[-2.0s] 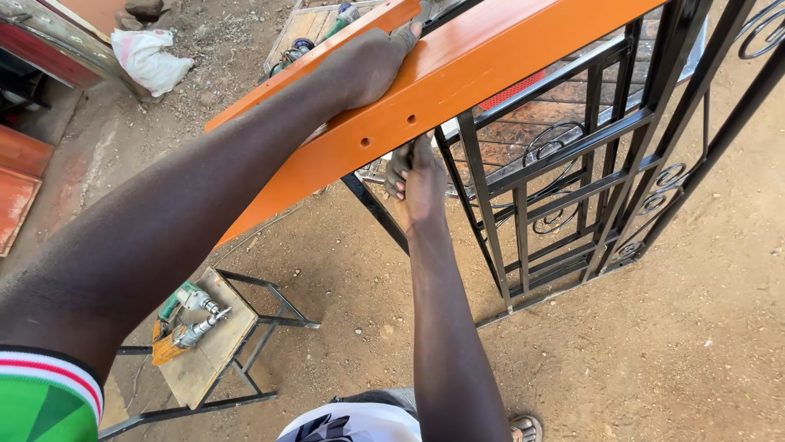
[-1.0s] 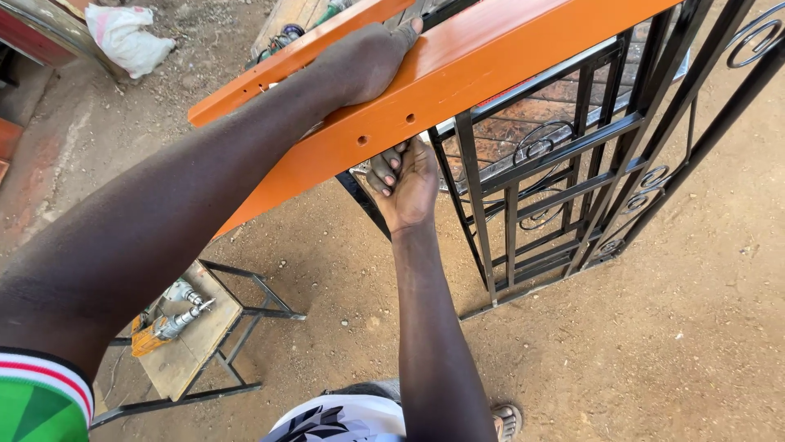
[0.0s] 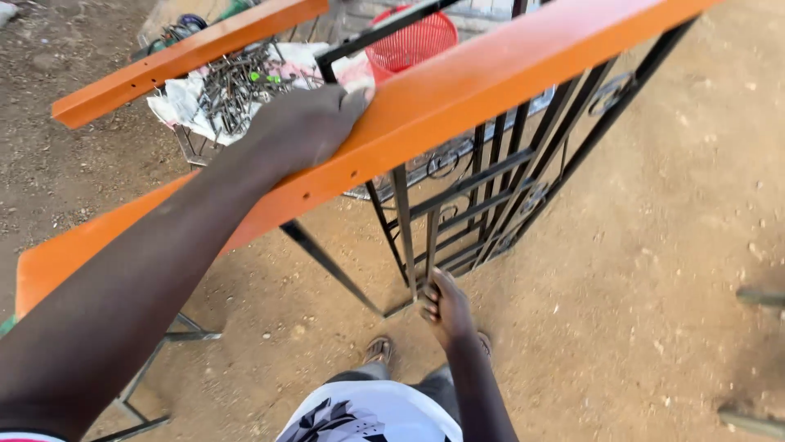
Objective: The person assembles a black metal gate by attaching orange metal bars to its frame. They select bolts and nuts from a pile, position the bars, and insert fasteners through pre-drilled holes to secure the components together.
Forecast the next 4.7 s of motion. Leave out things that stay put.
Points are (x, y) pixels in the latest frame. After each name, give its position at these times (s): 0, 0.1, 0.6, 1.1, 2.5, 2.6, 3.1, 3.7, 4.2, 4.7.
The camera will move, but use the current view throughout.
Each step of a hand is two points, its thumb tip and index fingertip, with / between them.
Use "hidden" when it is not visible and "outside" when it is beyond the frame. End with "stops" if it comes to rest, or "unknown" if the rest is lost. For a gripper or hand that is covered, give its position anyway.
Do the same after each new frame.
black metal gate panel with orange bar attached: (478, 182) (503, 175) (592, 180) (549, 231) (211, 267) (208, 262) (212, 256) (136, 251) (202, 282) (221, 285)
left hand: (366, 83)/(348, 129) (387, 94)/(363, 135) (535, 178)/(469, 119) (513, 255)/(443, 169) (381, 270)/(373, 252) (375, 260)/(366, 258) (356, 279)/(346, 285) (43, 242)/(74, 247) (91, 220)/(64, 254) (64, 222)/(58, 229)
right hand: (433, 268)/(437, 284) (475, 273)/(480, 288) (672, 186)/(667, 180) (695, 157)/(709, 150) (217, 224)/(220, 196) (202, 225)/(195, 197) (207, 248)/(206, 223) (218, 294)/(226, 265) (331, 336)/(352, 318) (363, 324)/(368, 314)

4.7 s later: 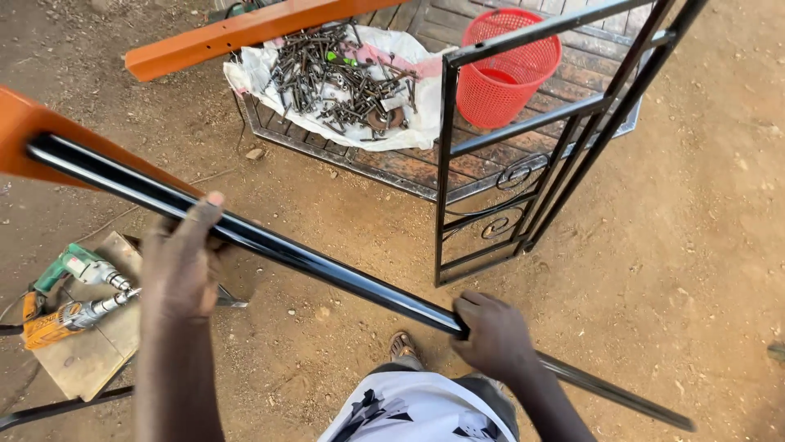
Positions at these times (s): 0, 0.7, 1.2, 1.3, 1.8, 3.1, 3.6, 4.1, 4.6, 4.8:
black metal gate panel with orange bar attached: (337, 276) (536, 294) (598, 269) (600, 264) (616, 246) (626, 249) (627, 246) (602, 244) (584, 237) (584, 237)
left hand: (219, 197)/(206, 202) (422, 255)/(415, 262) (509, 256)/(501, 262) (514, 251)/(511, 258) (525, 229)/(482, 254) (462, 275)/(440, 228) (467, 269)/(444, 223) (458, 258)/(439, 216) (447, 251)/(432, 211) (445, 250)/(431, 208)
right hand: (453, 332)/(458, 323) (633, 313)/(634, 307) (680, 268)/(678, 266) (674, 259)/(672, 257) (659, 234)/(656, 227) (661, 249)/(660, 233) (659, 244)/(659, 228) (601, 241)/(593, 221) (596, 235)/(583, 220) (596, 233)/(583, 216)

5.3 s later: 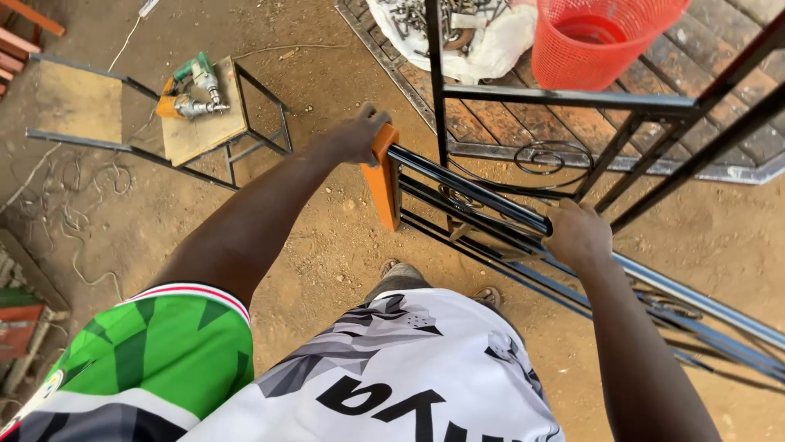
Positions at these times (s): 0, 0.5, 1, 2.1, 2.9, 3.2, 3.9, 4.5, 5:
black metal gate panel with orange bar attached: (540, 246) (537, 250) (535, 249) (543, 256) (562, 232) (570, 230) (562, 223) stops
left hand: (377, 170)/(388, 125) (382, 172)/(390, 125) (382, 179)/(387, 129) (383, 176)/(387, 128) (403, 141)/(401, 86) (381, 170)/(366, 143) (405, 234)/(417, 232) (406, 185)/(418, 188) (401, 31)/(406, 39)
right hand: (544, 239)/(550, 221) (547, 239)/(550, 221) (541, 243)/(547, 224) (544, 242)/(548, 222) (563, 212)/(576, 196) (577, 198)/(588, 185) (491, 197)/(503, 186) (389, 183)/(390, 187) (432, 132)/(433, 136)

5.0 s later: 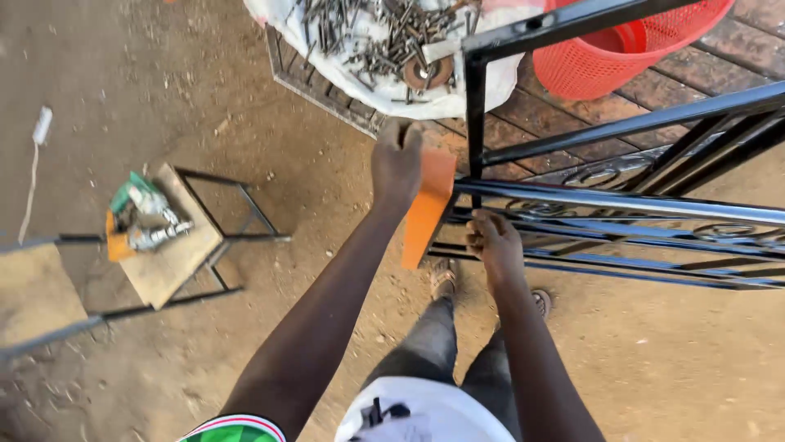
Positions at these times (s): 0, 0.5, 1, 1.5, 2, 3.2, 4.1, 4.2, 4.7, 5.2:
left hand: (418, 130)/(424, 133) (431, 120)/(434, 129) (435, 123)/(434, 132) (418, 128)/(419, 135) (395, 177)/(402, 177) (394, 185)/(396, 185) (399, 178)/(401, 177) (398, 179)/(400, 176) (396, 180)/(393, 174) (404, 178)/(401, 170)
right hand: (480, 213)/(476, 211) (462, 189)/(458, 202) (467, 191)/(463, 197) (466, 202)/(466, 205) (460, 198)/(459, 203) (461, 198)/(463, 203) (465, 201)/(464, 200) (466, 198)/(459, 203) (462, 201)/(463, 193) (463, 200)/(461, 199)

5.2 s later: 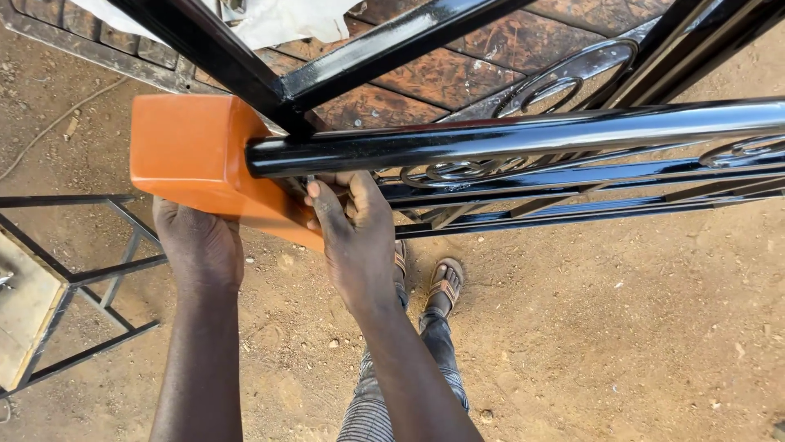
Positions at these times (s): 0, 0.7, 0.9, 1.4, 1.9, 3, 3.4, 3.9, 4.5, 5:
left hand: (205, 162)/(196, 148) (202, 162)/(198, 154) (201, 160)/(199, 152) (206, 169)/(198, 135) (209, 155)/(197, 149) (167, 154)/(210, 176) (167, 165)/(222, 183) (78, 258)/(119, 259) outside outside
right hand: (312, 188)/(314, 185) (311, 181)/(319, 185) (312, 169)/(316, 196) (303, 184)/(311, 189) (307, 176)/(320, 190) (285, 192)/(297, 194) (267, 203)/(276, 184) (291, 281)/(293, 279) (180, 178)/(186, 182) outside

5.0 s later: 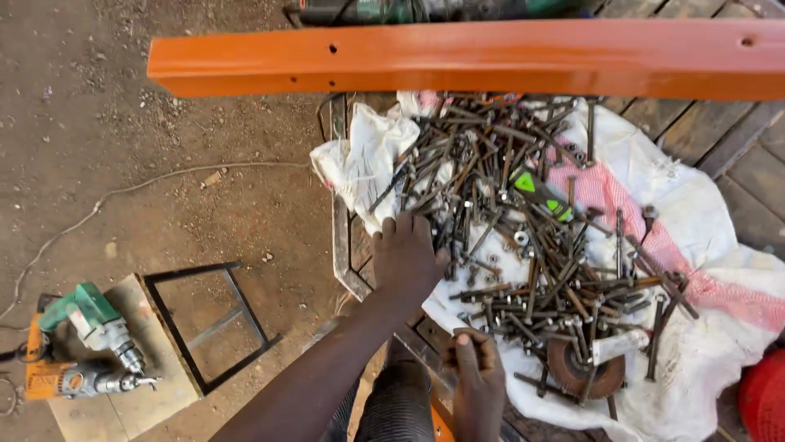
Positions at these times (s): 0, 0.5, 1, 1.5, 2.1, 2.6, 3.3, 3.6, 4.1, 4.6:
long dark bolt: hidden hidden (443, 211) (461, 239) (461, 259) (439, 288) (483, 339) (475, 345) (513, 343) (496, 361)
small silver washer: (521, 237) (521, 237) (521, 237) (521, 237) (521, 237) (521, 237) (521, 237) (521, 237) (513, 287) (503, 346)
left hand: (443, 251)/(421, 229) (443, 229)/(443, 223) (466, 179)/(440, 189) (482, 222)/(455, 232) (468, 250)/(446, 258) (491, 269)/(452, 287) (511, 321)/(488, 338) (513, 305)/(486, 334) (522, 245)/(529, 239) (517, 351)/(493, 353)
right hand: (463, 338)/(454, 335) (444, 246)/(450, 228) (428, 232)/(435, 237) (426, 247)/(432, 251) (438, 269)/(433, 273) (427, 298)/(424, 302) (465, 352)/(466, 352) (464, 352)/(464, 356) (506, 358)/(511, 342) (493, 369)/(495, 355)

